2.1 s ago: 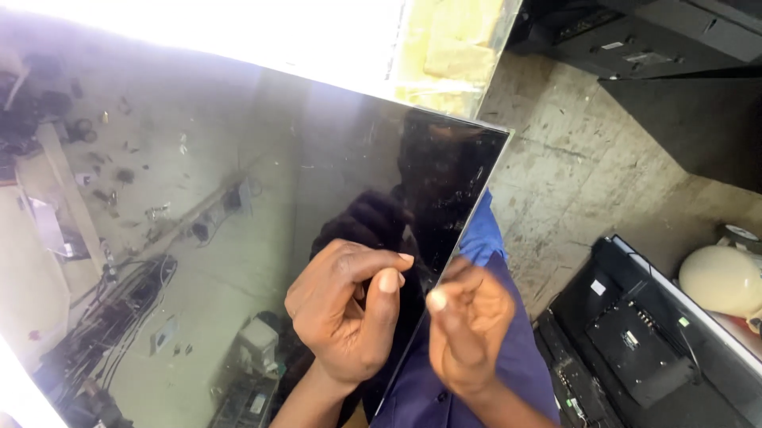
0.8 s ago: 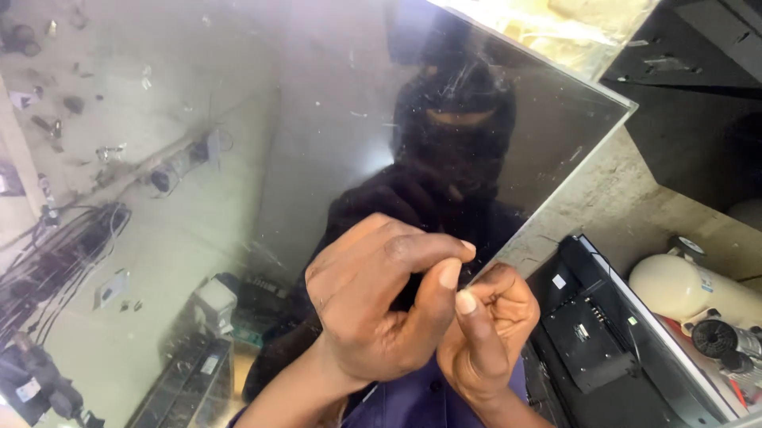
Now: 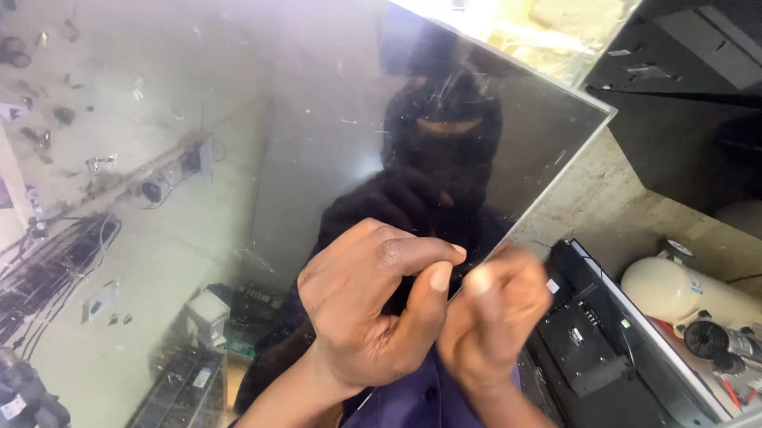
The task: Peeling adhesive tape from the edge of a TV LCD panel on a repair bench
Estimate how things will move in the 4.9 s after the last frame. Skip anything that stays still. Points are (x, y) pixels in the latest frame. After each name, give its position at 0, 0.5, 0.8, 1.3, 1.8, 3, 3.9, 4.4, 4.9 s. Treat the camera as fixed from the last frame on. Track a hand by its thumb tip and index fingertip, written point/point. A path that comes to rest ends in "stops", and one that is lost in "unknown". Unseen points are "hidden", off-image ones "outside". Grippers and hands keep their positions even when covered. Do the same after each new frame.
small white wad of tissue: (475, 278) (462, 292) (476, 271) (465, 287) (462, 291) (471, 287) (501, 256) (477, 290) (483, 283)
left hand: (437, 258)/(455, 254) (441, 262)/(454, 256) (445, 261)/(457, 255) (446, 263)/(458, 257) (452, 261)/(460, 256) (460, 263)/(466, 258) (460, 270)/(472, 268) (460, 274)/(473, 271) (470, 272)/(480, 267)
right hand: (481, 277)/(481, 284) (470, 300)/(468, 295) (480, 275)/(482, 280) (471, 293)/(470, 303) (470, 297)/(466, 307) (476, 291)/(477, 300) (530, 249)/(496, 265) (485, 296)/(479, 304) (493, 291)/(486, 297)

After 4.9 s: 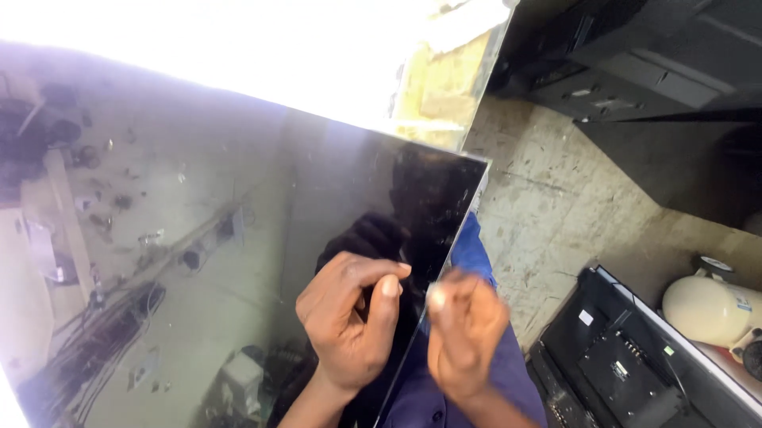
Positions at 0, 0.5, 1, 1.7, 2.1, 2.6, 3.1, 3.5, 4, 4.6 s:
small white wad of tissue: (433, 292) (444, 269) (439, 276) (436, 284) (452, 261) (448, 278) (434, 296) (443, 288) (448, 266) (450, 259)
left hand: (389, 273)/(406, 273) (393, 274)/(407, 273) (383, 270)/(400, 269) (374, 271)/(391, 272) (371, 269)/(391, 268) (367, 269)/(389, 270) (369, 272)/(389, 271) (366, 272)/(388, 273) (371, 271)/(389, 271) (373, 270)/(395, 269)
right hand: (439, 297)/(440, 304) (446, 272)/(449, 288) (442, 278)/(443, 285) (436, 286)/(446, 291) (450, 258)/(464, 263) (443, 271)/(456, 281) (428, 292)/(441, 300) (444, 274)/(445, 293) (445, 264)/(458, 267) (451, 260)/(458, 264)

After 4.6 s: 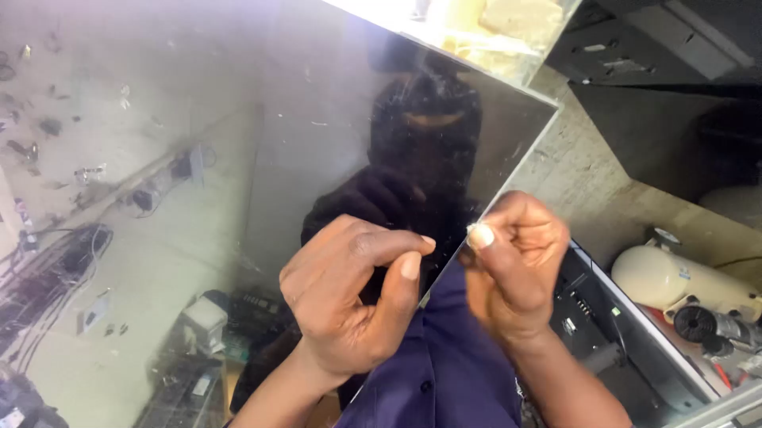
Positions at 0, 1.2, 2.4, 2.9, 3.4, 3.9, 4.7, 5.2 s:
small white wad of tissue: (474, 231) (465, 261) (462, 246) (460, 246) (445, 271) (477, 253) (455, 257) (434, 280)
left hand: (406, 249)/(426, 246) (420, 249)/(426, 246) (403, 252)/(423, 246) (411, 250)/(426, 243) (425, 249)/(427, 246) (417, 248)/(427, 247) (408, 253)/(423, 250) (415, 251)/(427, 248)
right hand: (477, 233)/(482, 237) (464, 262)/(470, 266) (464, 252)/(469, 261) (465, 248)/(468, 256) (450, 270)/(456, 274) (486, 255)/(477, 252) (462, 264)/(462, 250) (446, 276)/(444, 286)

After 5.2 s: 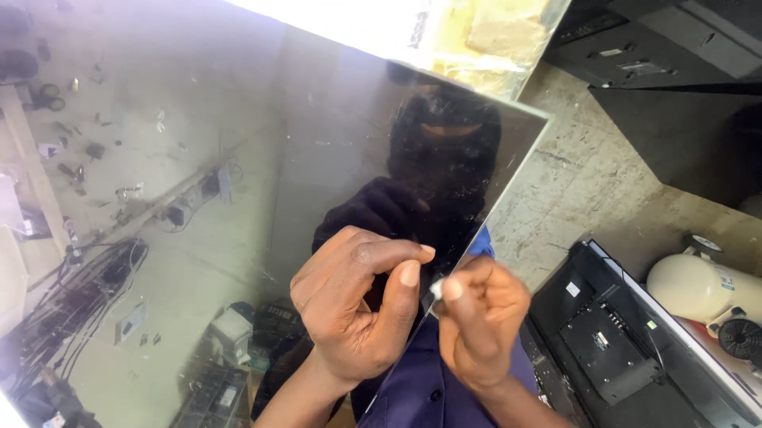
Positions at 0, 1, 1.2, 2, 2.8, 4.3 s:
small white wad of tissue: (439, 289) (459, 259) (436, 294) (435, 295) (447, 276) (461, 255)
right hand: (450, 285)/(450, 294) (470, 254)/(479, 258) (447, 287)/(455, 292) (446, 292)/(450, 298) (459, 273)/(465, 272) (463, 262)/(467, 264)

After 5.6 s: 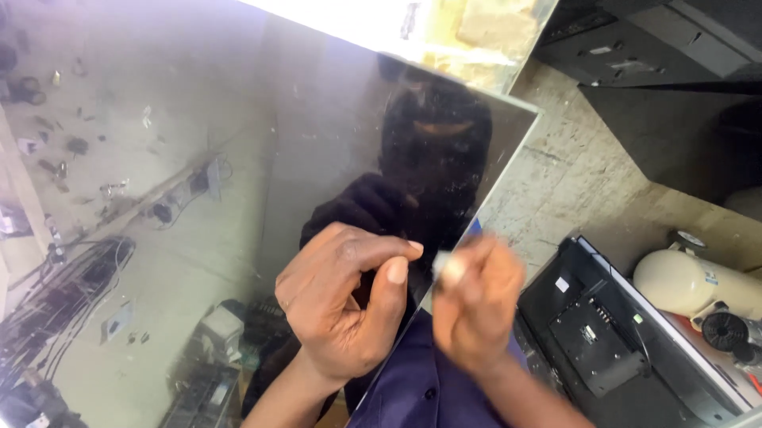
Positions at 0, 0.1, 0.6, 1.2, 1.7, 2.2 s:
small white wad of tissue: (444, 263) (453, 247) (448, 250) (440, 352) (518, 349) (513, 372)
left hand: (395, 256)/(411, 252) (394, 254)/(413, 252) (393, 255)/(411, 250) outside outside outside
right hand: (449, 268)/(460, 271) (462, 254)/(470, 255) (456, 255)/(465, 256) (438, 354)/(441, 353) (517, 354)/(516, 343) (515, 379)/(512, 369)

